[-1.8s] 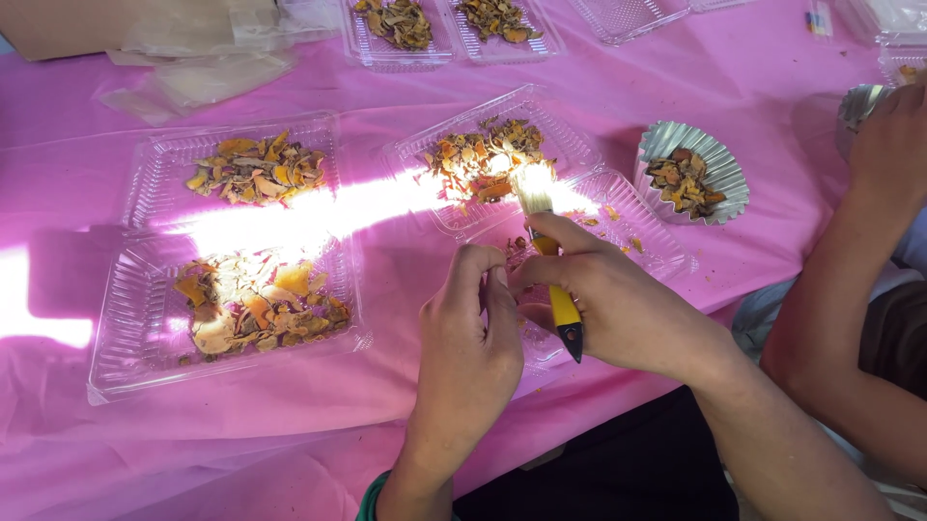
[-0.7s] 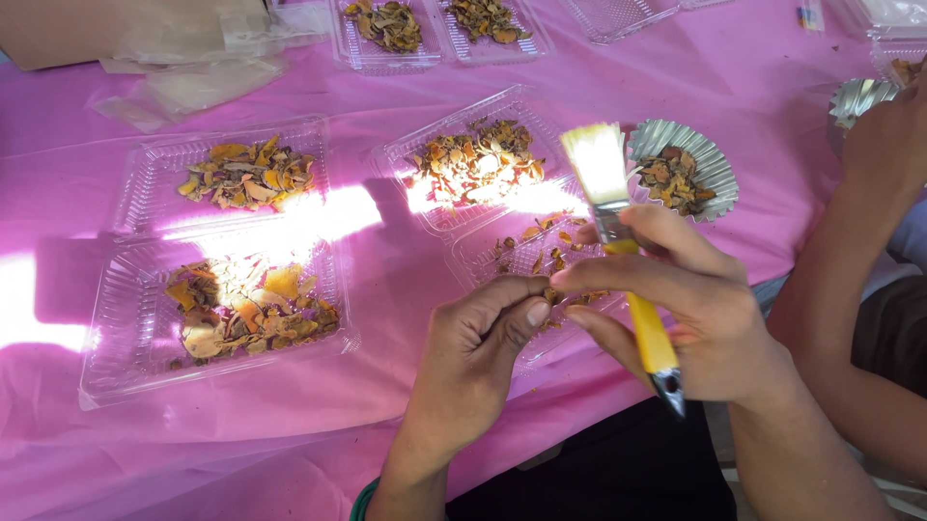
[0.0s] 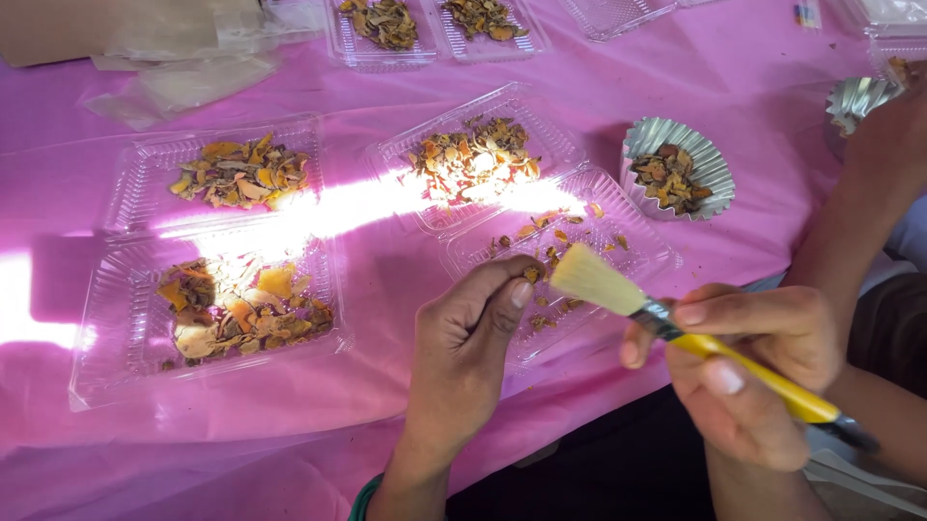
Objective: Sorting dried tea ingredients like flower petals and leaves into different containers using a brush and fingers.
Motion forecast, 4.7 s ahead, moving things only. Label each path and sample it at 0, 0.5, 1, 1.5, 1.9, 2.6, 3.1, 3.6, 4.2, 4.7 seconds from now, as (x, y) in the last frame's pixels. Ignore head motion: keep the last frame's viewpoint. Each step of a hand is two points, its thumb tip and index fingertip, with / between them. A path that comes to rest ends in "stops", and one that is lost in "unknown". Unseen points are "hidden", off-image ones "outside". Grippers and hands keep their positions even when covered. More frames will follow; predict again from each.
yellow-handled paintbrush: (702, 344) (655, 312) (646, 306) (630, 314) (707, 406) (623, 346) (760, 165) (660, 234) (589, 231) (598, 256)
small brown dried tea piece: (533, 272) (551, 294) (571, 308) (563, 313) (561, 317) (556, 324) (704, 146) hidden hidden hidden
left hand: (526, 286)/(546, 266) (548, 310)/(565, 294) (565, 323)/(583, 319) (561, 328)/(563, 338) (543, 328)/(554, 331) (549, 333)/(550, 360) (514, 321)/(513, 301) (489, 311)/(489, 301) (489, 306)/(492, 300) (502, 307)/(509, 296)
right hand: (712, 377)/(692, 317) (591, 326)/(595, 277) (576, 315)/(596, 300) (562, 328)/(585, 316) (685, 401)/(683, 353) (563, 349)/(577, 320) (722, 147)/(711, 147) (622, 251)/(598, 251) (555, 265)/(536, 244) (543, 280)/(538, 268)

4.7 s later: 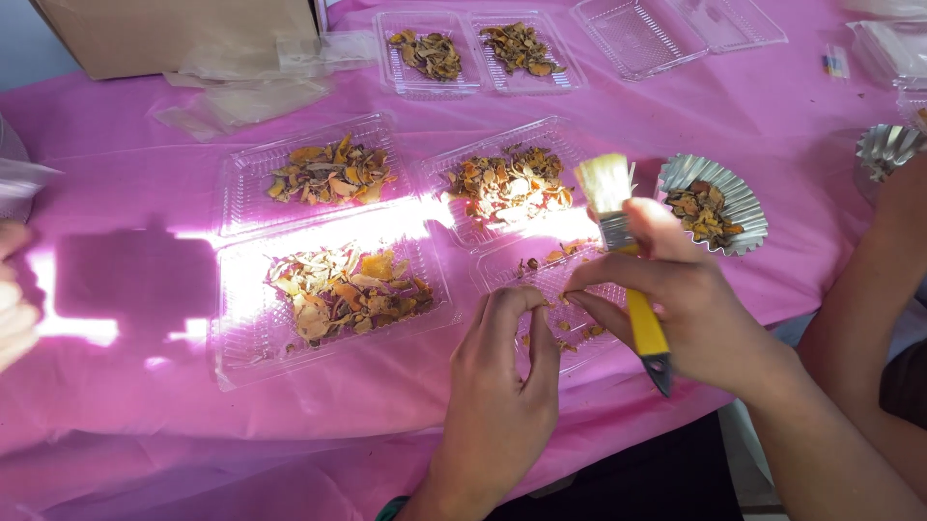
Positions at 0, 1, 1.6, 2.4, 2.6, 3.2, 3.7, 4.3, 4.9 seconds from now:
yellow-handled paintbrush: (632, 278) (724, 393) (691, 344) (680, 342) (680, 344) (749, 413) (728, 329) (709, 352) (784, 235)
orange dried tea slice: (561, 297) (552, 310) (600, 331) (587, 342) (588, 349) (581, 339) (575, 331) (617, 366) (713, 185)
left hand: (541, 318)/(548, 308) (547, 320)/(551, 342) (580, 343)/(583, 362) (564, 331)/(579, 361) (573, 338)/(583, 365) (560, 340)/(570, 359) (564, 345)/(557, 369) (609, 373)/(603, 399) (529, 316)/(534, 319)
right hand: (578, 298)/(574, 286) (703, 374)/(655, 346) (628, 330)/(603, 312) (616, 336)/(602, 320) (612, 339)/(604, 317) (674, 416)/(640, 399) (665, 307)/(649, 307) (632, 354)/(630, 341) (773, 207)/(723, 188)

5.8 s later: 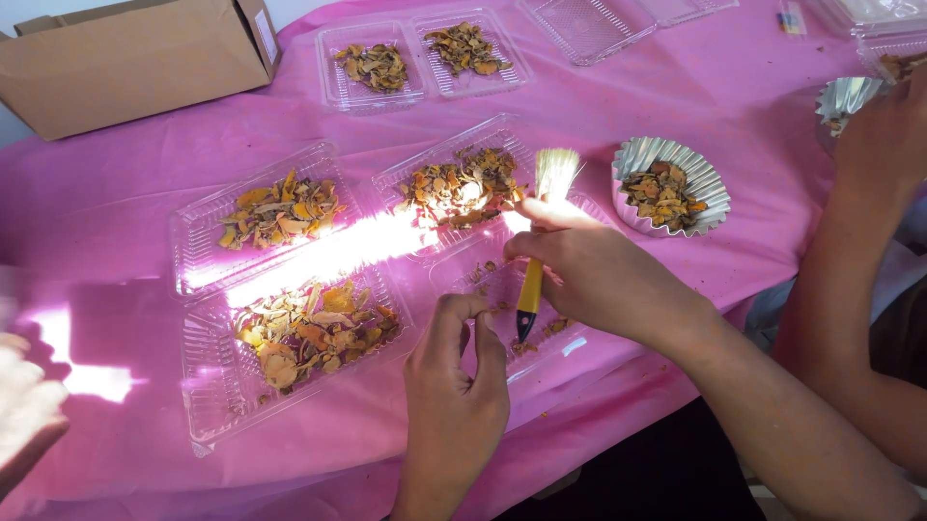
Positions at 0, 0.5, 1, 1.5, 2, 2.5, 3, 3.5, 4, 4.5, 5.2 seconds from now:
yellow-handled paintbrush: (539, 249) (559, 312) (618, 377) (732, 410) (602, 380) (702, 445) (681, 370) (763, 198) (635, 244) (594, 234) (557, 234)
small orange dried tea flake: hidden (502, 318) (508, 338) hidden hidden hidden (539, 354) (697, 176) hidden hidden hidden
left hand: (483, 329)/(491, 327) (500, 339)/(507, 348) (504, 353)/(508, 356) (499, 347)/(513, 367) (497, 371)/(496, 393) (515, 359)/(532, 383) (532, 366)/(537, 398) (546, 369)/(515, 334) (529, 364)/(509, 368) (528, 368)/(507, 369) (534, 365)/(518, 366)
right hand: (538, 282)/(518, 272) (531, 322)/(513, 312) (568, 372)/(569, 313) (696, 409)/(619, 366) (545, 364)/(540, 350) (640, 427)/(585, 406) (618, 323)/(575, 313) (702, 172)/(709, 176) (587, 257)/(576, 238) (561, 246)/(552, 236) (574, 251)/(531, 244)

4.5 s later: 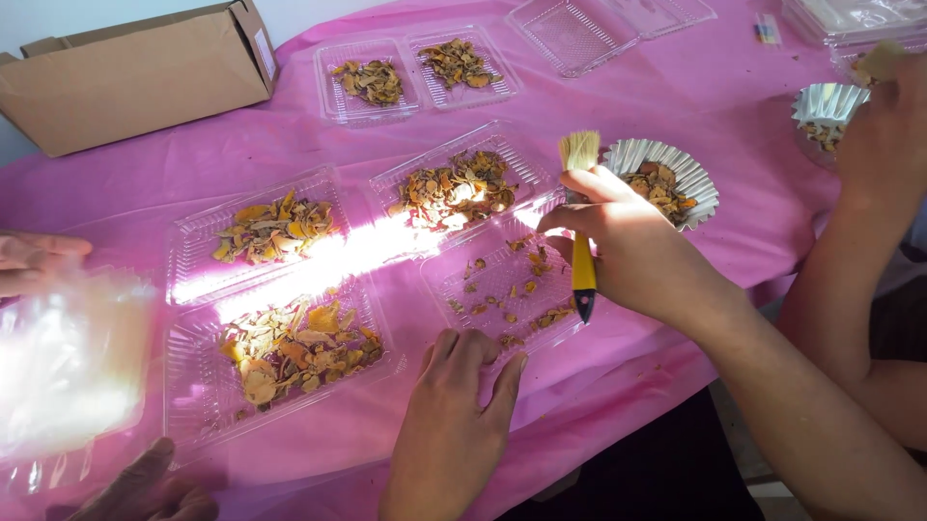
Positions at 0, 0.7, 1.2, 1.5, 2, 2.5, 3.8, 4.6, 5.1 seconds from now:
yellow-handled paintbrush: (582, 229) (547, 233) (575, 238) (612, 293) (712, 340) (682, 354) (681, 398) (656, 357) (756, 196)
thin dried tea sliver: hidden hidden (525, 245) (548, 295) (511, 305) (519, 318) (526, 343) (563, 340) (691, 168)
left hand: (519, 364)/(499, 367) (525, 359)/(509, 361) (513, 330)/(522, 343) (543, 312)/(553, 336) (505, 334)/(513, 354) (511, 348)/(519, 359) (525, 361)/(529, 367) (548, 359)/(552, 357) (517, 346)/(498, 317)
right hand: (550, 242)/(540, 233) (564, 249)/(521, 244) (539, 249)/(543, 247) (561, 297)/(560, 282) (687, 307)/(674, 266) (683, 329)/(635, 321) (656, 395)/(624, 342) (590, 360)/(586, 311) (692, 168)/(703, 169)

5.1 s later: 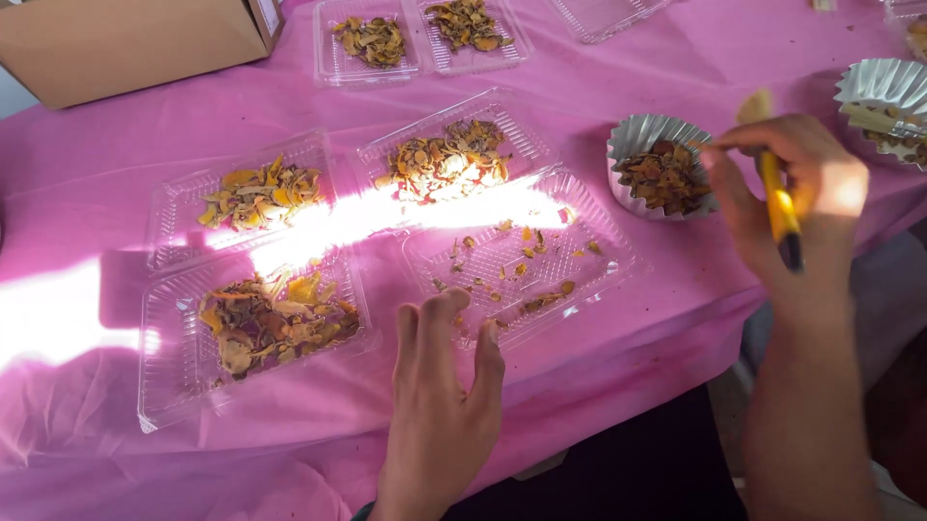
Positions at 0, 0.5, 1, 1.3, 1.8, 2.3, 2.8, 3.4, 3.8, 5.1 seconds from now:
yellow-handled paintbrush: (773, 181) (615, 234) (590, 227) (599, 276) (624, 209) (603, 218) (588, 214) (565, 332) (555, 397) (601, 355)
small orange-brown dried tea bit: hidden hidden hidden hidden hidden hidden (539, 213) (485, 312) (471, 328) (507, 362)
left hand: (487, 332)/(473, 299) (474, 325)/(463, 303) (481, 328)/(475, 310) (475, 331)/(484, 323) (473, 327)/(473, 312) (468, 327)/(472, 317) (469, 328)/(474, 322) (474, 335)/(483, 334) (459, 351)/(481, 352) (491, 367)/(497, 393)
right hand: (703, 146)/(716, 148) (569, 226)/(542, 221) (547, 245)/(527, 230) (528, 272)/(523, 271) (619, 218)/(566, 188) (561, 231)/(561, 230) (552, 230)/(545, 218) (507, 314)/(505, 305) (492, 353)/(490, 334) (520, 362)/(514, 339)

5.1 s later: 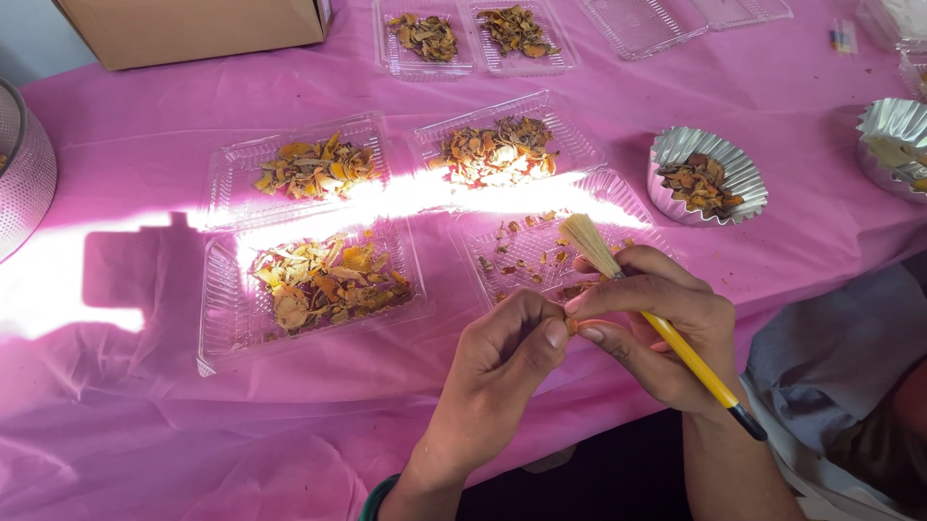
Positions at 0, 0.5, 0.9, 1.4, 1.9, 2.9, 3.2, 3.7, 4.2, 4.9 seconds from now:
yellow-handled paintbrush: (659, 324) (667, 337) (694, 413) (654, 390) (794, 208) (686, 231) (635, 233) (572, 216) (593, 202) (613, 230)
small orange-brown dried tea bit: (571, 326) (564, 319) (544, 321) (583, 354) hidden hidden hidden hidden hidden hidden
left hand: (560, 326)/(560, 353) (558, 337)/(563, 341) (542, 347)/(536, 348) (578, 366)/(567, 377) (505, 313)/(504, 314) (492, 321)/(504, 278) (498, 320)/(511, 278) (500, 318)/(504, 275) (500, 315)/(510, 276) (548, 284)/(555, 279)
right hand: (580, 329)/(576, 307) (576, 322)/(571, 313) (603, 373)/(589, 351) (608, 371)/(596, 366) (764, 170)/(775, 144) (637, 267)/(605, 244) (603, 294)/(576, 287) (551, 255)/(536, 249) (578, 231)/(546, 236) (569, 269)/(565, 259)

